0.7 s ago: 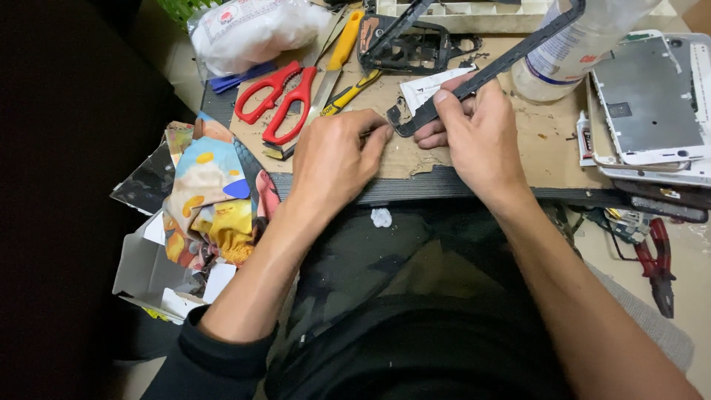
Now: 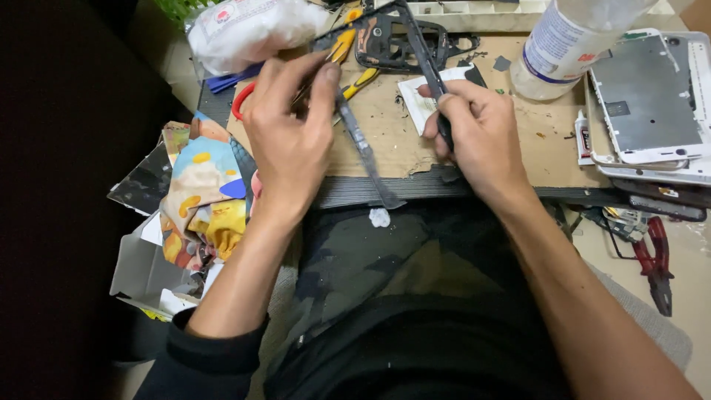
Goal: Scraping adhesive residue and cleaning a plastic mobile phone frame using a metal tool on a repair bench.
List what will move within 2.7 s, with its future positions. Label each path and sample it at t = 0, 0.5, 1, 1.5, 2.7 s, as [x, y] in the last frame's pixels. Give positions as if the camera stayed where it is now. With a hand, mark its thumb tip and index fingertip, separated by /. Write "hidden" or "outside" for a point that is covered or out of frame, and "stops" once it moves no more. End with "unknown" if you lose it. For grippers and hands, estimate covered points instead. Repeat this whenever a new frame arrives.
black plastic phone frame: [428, 69] [411, 93] [405, 94] [402, 97] [450, 108]
thin metal scraping tool: [313, 78] [372, 95] [378, 94] [368, 96] [342, 73]
left hand: [329, 69]/[327, 56] [387, 94]/[380, 83] [377, 102]/[382, 93] [373, 98]/[380, 93] [348, 67]/[346, 72]
right hand: [446, 100]/[416, 99] [430, 109]/[404, 89] [428, 111]/[411, 95] [427, 115]/[410, 95] [472, 138]/[457, 137]

